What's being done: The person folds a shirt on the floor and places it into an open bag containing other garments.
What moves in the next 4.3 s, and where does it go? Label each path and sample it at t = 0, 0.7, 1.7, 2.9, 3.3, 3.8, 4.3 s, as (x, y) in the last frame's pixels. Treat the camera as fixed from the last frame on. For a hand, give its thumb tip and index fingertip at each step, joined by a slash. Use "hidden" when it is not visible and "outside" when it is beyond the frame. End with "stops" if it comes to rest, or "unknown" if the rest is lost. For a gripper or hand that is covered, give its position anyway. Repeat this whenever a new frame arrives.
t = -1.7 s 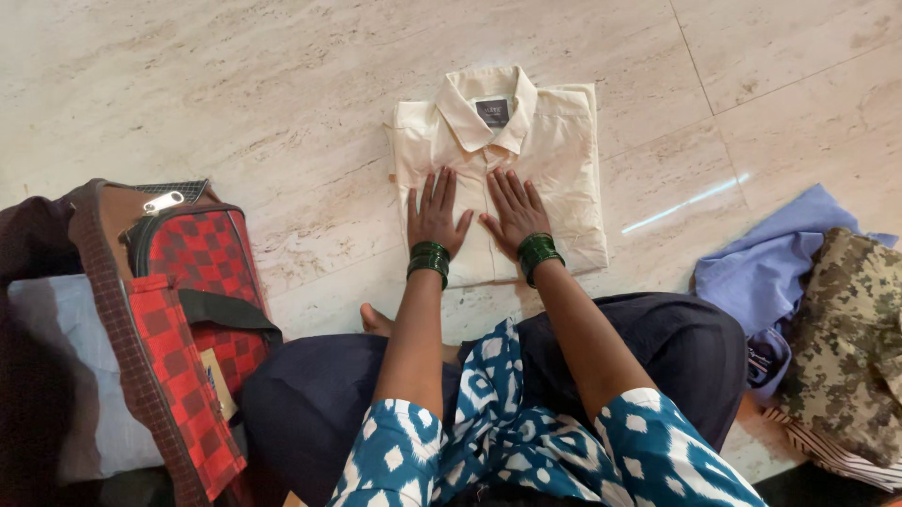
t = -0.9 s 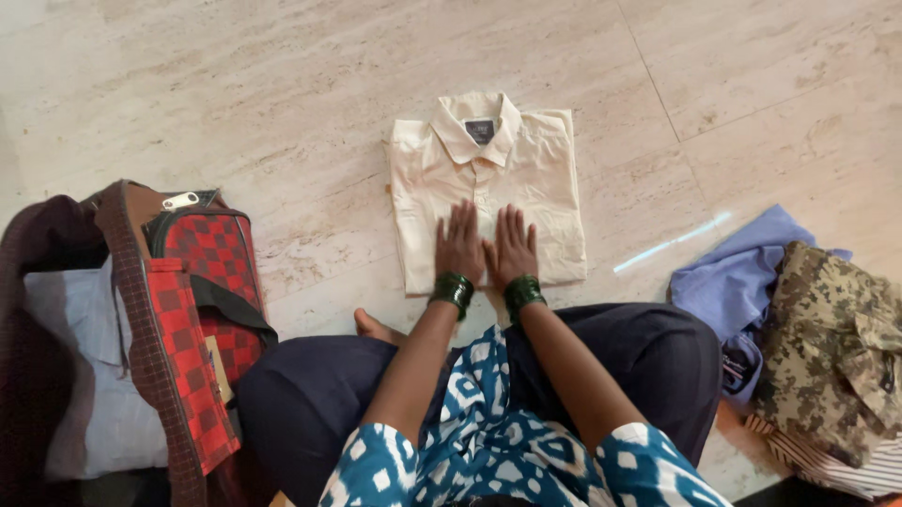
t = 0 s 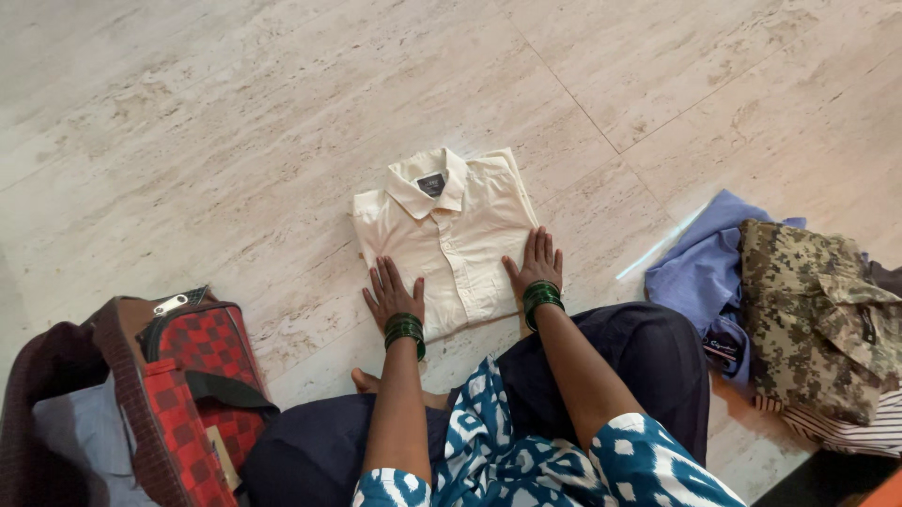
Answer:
left hand: (422, 277)/(385, 256) (429, 285)/(404, 256) (460, 301)/(435, 270) (463, 311)/(442, 275) (452, 308)/(440, 277) (439, 267)/(424, 237) (422, 229)/(406, 203)
right hand: (503, 255)/(534, 226) (461, 283)/(469, 250) (459, 281)/(465, 249) (497, 249)/(525, 227) (450, 292)/(458, 261) stops

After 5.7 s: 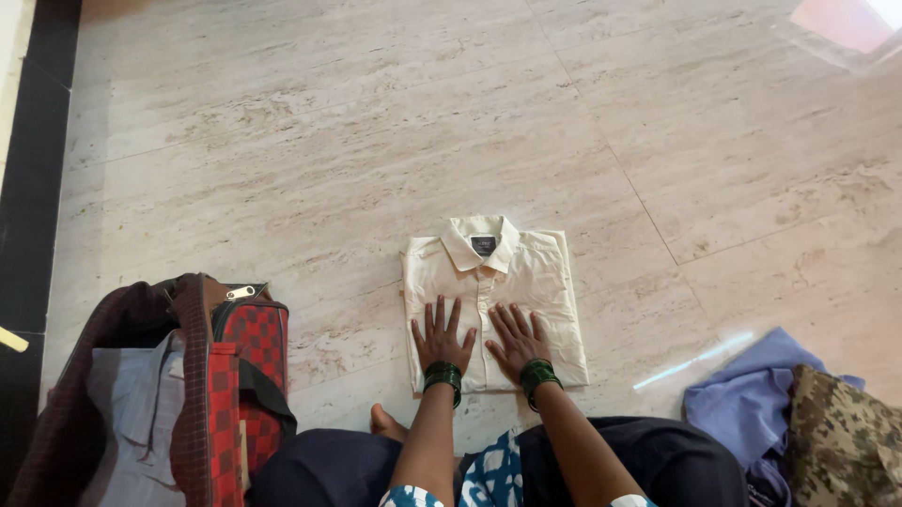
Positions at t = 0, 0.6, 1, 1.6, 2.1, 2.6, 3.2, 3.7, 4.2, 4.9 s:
left hand: (474, 331)/(458, 299) (462, 334)/(445, 303) (455, 347)/(423, 322) (495, 355)/(481, 318) (463, 346)/(447, 314) (456, 347)/(429, 317) (510, 373)/(501, 341) (513, 391)/(504, 349) (508, 397)/(500, 354) (492, 380)/(489, 348)
right hand: (487, 343)/(492, 310) (506, 338)/(524, 307) (533, 336)/(570, 318) (499, 352)/(509, 321) (527, 338)/(550, 310) (548, 333)/(582, 318) (508, 361)/(507, 331) (497, 316)/(506, 284) (524, 291)/(549, 266) (490, 345)/(499, 317)

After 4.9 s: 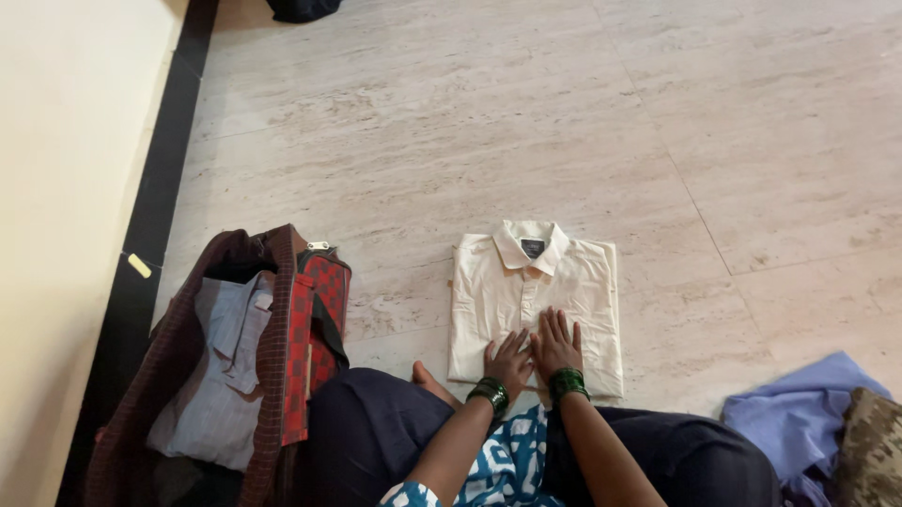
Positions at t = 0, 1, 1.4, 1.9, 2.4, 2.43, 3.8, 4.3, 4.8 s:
left hand: (530, 370)/(532, 341) (525, 305)/(518, 271) (526, 276)/(511, 251) (515, 257)/(490, 225) (486, 271)/(455, 254) (486, 277)/(454, 259) (494, 327)/(486, 296) (493, 330)/(474, 300) (530, 353)/(517, 319)
right hand: (533, 335)/(545, 311) (530, 329)/(540, 304) (532, 328)/(542, 304) (533, 327)/(542, 303) (530, 330)/(540, 304) (529, 330)/(539, 303) (534, 332)/(547, 303) (579, 328)/(613, 313) (519, 331)/(530, 299)

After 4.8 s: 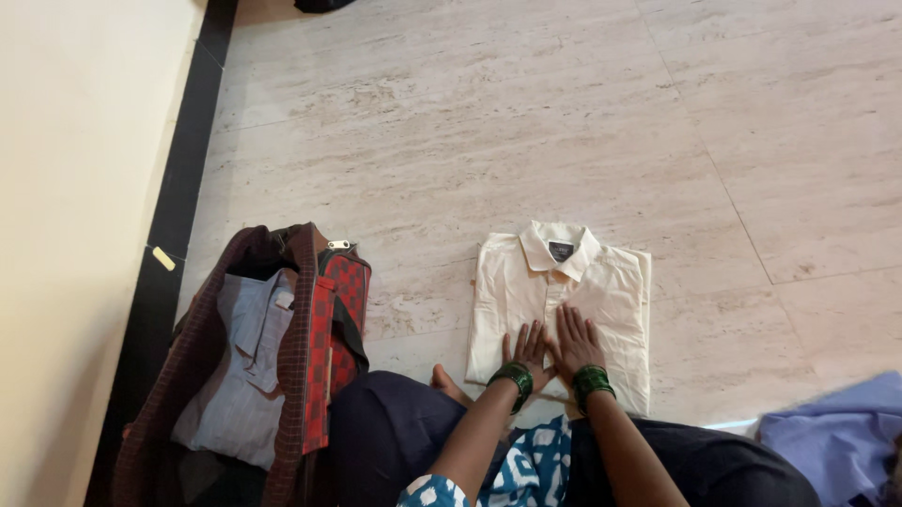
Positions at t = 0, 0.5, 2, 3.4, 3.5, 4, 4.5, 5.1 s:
left hand: (557, 361)/(544, 324) (559, 373)/(542, 327) (515, 311)/(503, 276) (556, 369)/(538, 329) (557, 371)/(536, 330) (561, 379)/(537, 329) (561, 376)/(537, 326) (563, 375)/(542, 323)
right hand: (546, 337)/(559, 305) (588, 279)/(609, 252) (541, 347)/(558, 319) (540, 342)/(556, 312) (541, 336)/(558, 307) (557, 299)/(580, 272) (598, 270)/(624, 252) (612, 316)/(652, 308)

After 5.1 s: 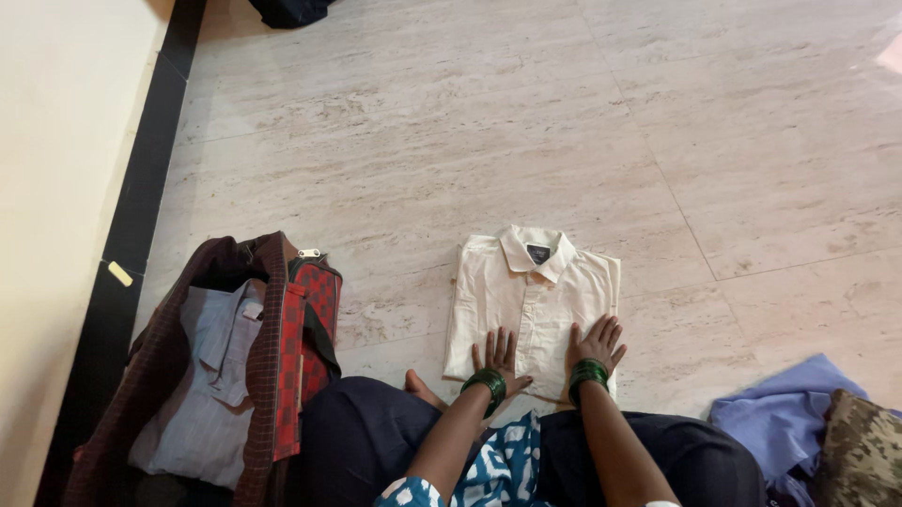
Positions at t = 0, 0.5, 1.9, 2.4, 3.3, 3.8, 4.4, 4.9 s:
folded cream collared shirt: (534, 315) (534, 315) (534, 315) (534, 315) (534, 315) (534, 315) (528, 339) (496, 359)
left hand: (532, 381)/(510, 331) (530, 381)/(513, 337) (530, 375)/(511, 328) (528, 369)/(510, 327) (468, 343)/(450, 331) (457, 312)/(443, 308) (475, 295)/(474, 293) (436, 299)/(456, 293)
right hand: (574, 320)/(611, 310) (513, 355)/(526, 325) (516, 344)/(524, 315) (562, 333)/(594, 318) (575, 356)/(598, 344) (591, 330)/(601, 337) (584, 328)/(586, 324) (593, 332)/(585, 319)

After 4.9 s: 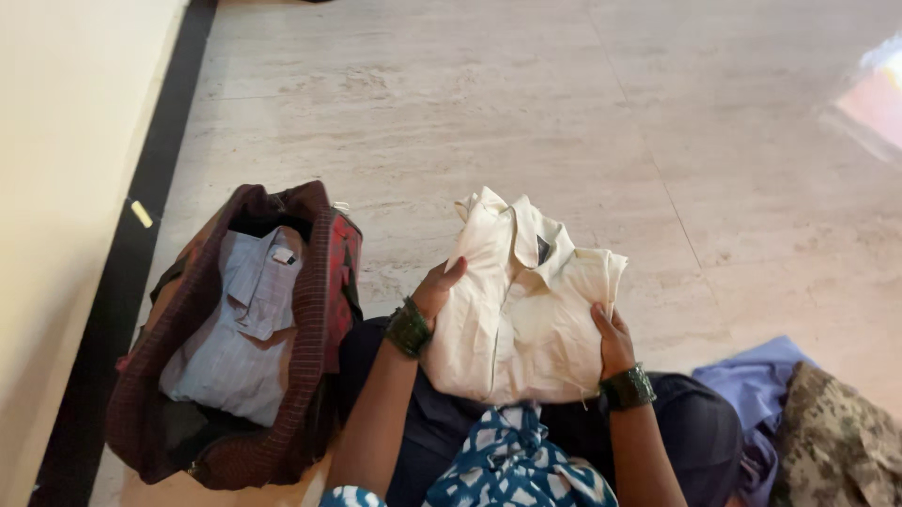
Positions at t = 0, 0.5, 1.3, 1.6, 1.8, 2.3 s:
folded cream collared shirt: (521, 307) (41, 374) outside outside (41, 319) (50, 315)
left hand: (462, 260)/(476, 260) (169, 261)/(213, 249) (198, 291)/(213, 293) (189, 294)/(190, 296) (137, 304)/(134, 313) (103, 310)/(93, 307)
right hand: (597, 305)/(589, 295) (392, 254)/(383, 241) (277, 303)/(284, 279) (275, 315)/(288, 284) (272, 321)/(285, 286) (279, 325)/(282, 272)

